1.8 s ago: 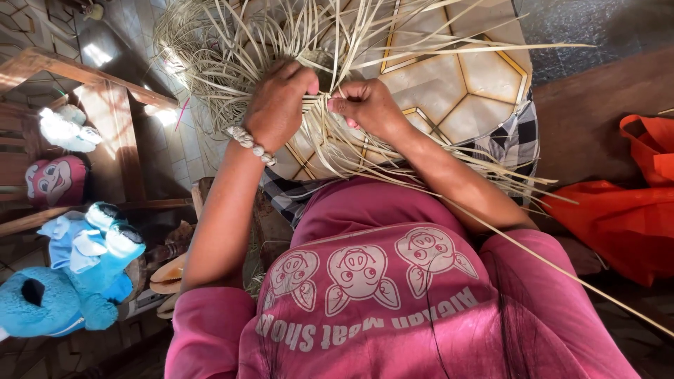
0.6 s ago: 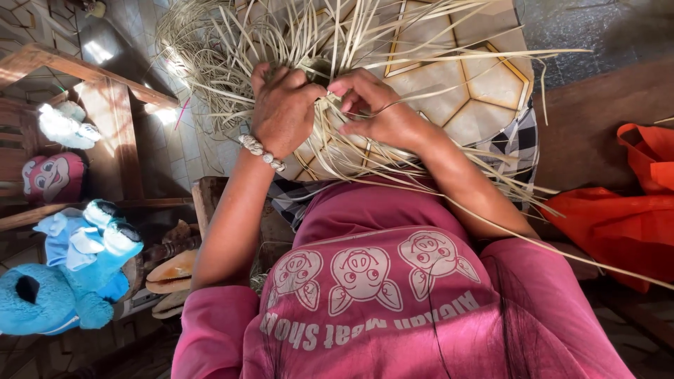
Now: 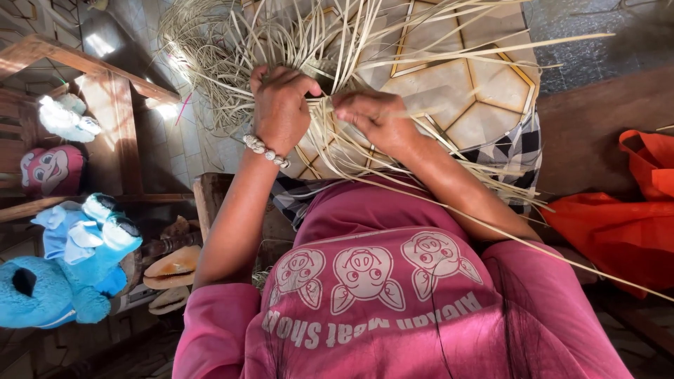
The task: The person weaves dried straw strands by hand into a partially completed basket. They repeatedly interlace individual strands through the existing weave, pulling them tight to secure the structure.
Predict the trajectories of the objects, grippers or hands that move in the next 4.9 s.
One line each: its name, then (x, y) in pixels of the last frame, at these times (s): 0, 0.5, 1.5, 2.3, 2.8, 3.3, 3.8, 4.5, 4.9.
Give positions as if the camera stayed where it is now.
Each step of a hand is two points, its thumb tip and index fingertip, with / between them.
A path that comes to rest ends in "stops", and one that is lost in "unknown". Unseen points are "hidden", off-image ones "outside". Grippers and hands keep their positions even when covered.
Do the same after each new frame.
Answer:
partially woven straw basket: (321, 107) (328, 107) (325, 108) (323, 109) (320, 112) (314, 128) (320, 134) (325, 125) (329, 120)
left hand: (296, 93)/(317, 94) (325, 91)/(323, 96) (317, 99)/(315, 102) (322, 89)/(323, 88) (320, 92)/(319, 94) (308, 100)/(312, 102) (312, 106)/(314, 107) (319, 93)/(320, 97) (326, 99)/(320, 107)
right hand: (339, 115)/(335, 112) (343, 118)/(337, 114) (364, 35)/(364, 33) (331, 123)/(333, 121) (313, 114)/(315, 105) (325, 121)/(319, 115) (321, 120)/(318, 120) (335, 98)/(334, 92) (344, 81)/(336, 88)

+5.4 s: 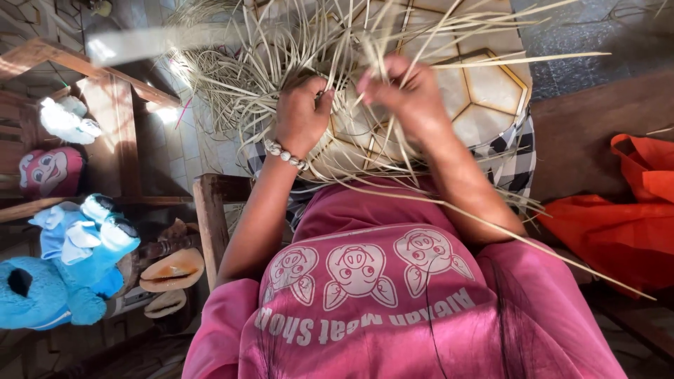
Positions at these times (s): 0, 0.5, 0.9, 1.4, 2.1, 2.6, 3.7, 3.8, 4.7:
partially woven straw basket: (335, 116) (325, 125) (330, 124) (331, 119) (335, 119) (331, 128) (340, 125) (343, 131) (336, 131)
left hand: (332, 98)/(329, 98) (315, 95)/(316, 98) (322, 101)/(321, 103) (330, 96)/(318, 109) (332, 102)/(326, 105) (321, 104)/(326, 105) (336, 103)/(330, 113) (345, 105)/(336, 108) (331, 110)/(325, 111)
right hand: (351, 86)/(356, 86) (328, 110)/(324, 113) (341, 87)/(334, 89) (340, 92)/(337, 97) (358, 96)/(362, 96) (336, 120)/(333, 125) (356, 119)/(358, 119) (349, 131)/(350, 128) (337, 124)/(338, 128)

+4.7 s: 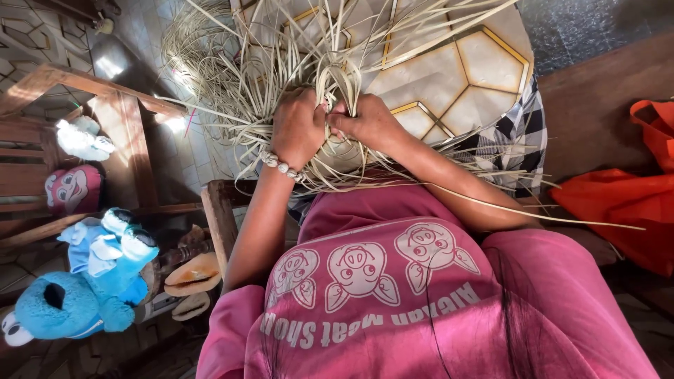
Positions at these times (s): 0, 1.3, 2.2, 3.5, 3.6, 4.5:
partially woven straw basket: (329, 128) (333, 118) (326, 76) (312, 89) (311, 89) (317, 101)
left hand: (323, 107)/(317, 109) (323, 97)/(319, 95) (317, 46)/(308, 56) (175, 51)/(197, 62) (211, 58)/(217, 69) (316, 94)/(317, 95)
right hand: (328, 122)/(330, 126) (363, 89)/(370, 99) (319, 115)/(349, 56) (334, 113)/(351, 112) (332, 113)/(348, 112) (337, 93)/(329, 52)

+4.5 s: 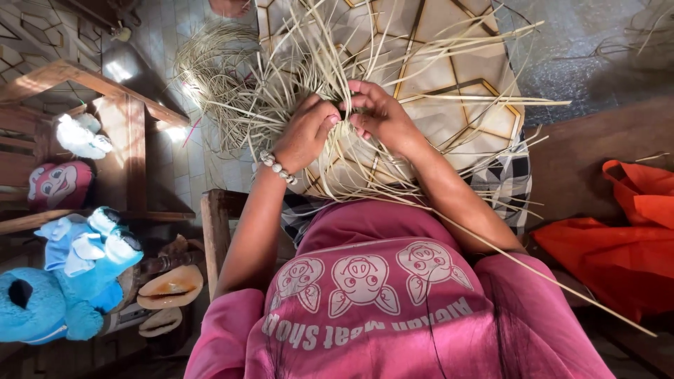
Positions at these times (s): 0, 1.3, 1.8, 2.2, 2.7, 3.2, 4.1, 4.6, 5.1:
partially woven straw basket: (335, 124) (346, 127) (351, 143) (350, 139) (351, 137) (340, 135) (336, 124) (344, 123) (319, 127)
left hand: (336, 118)/(336, 119) (346, 115)/(339, 113) (353, 132)/(337, 140) (355, 135)/(342, 140) (356, 136)/(343, 144) (351, 117)/(336, 133) (352, 116)/(343, 101) (342, 109)/(336, 109) (273, 92)/(273, 84)
right hand: (353, 120)/(351, 84) (360, 124)/(361, 107) (359, 121)/(353, 117) (366, 120)/(360, 125) (362, 124)/(364, 130) (335, 123)/(333, 120) (330, 139)/(321, 138) (354, 113)/(348, 113) (349, 112)/(344, 117)

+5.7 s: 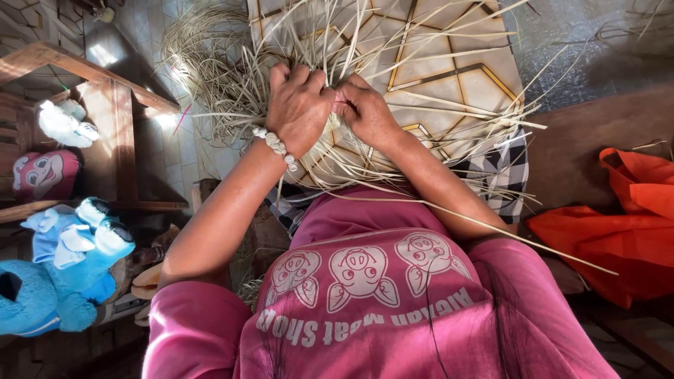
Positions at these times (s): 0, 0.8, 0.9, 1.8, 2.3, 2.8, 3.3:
partially woven straw basket: (326, 118) (319, 116) (319, 116) (320, 118) (319, 145) stops
left hand: (324, 103)/(320, 100) (304, 98)/(310, 93) (301, 101)/(303, 106) (300, 108)/(308, 119) (315, 131)/(318, 129) (312, 142)/(316, 134) (311, 141)/(316, 139)
right hand: (330, 103)/(337, 107) (328, 106)/(329, 105) (328, 107)/(328, 107) (328, 93)/(331, 97) (336, 125)/(332, 140) (330, 127)/(329, 139) (330, 125)/(331, 137)

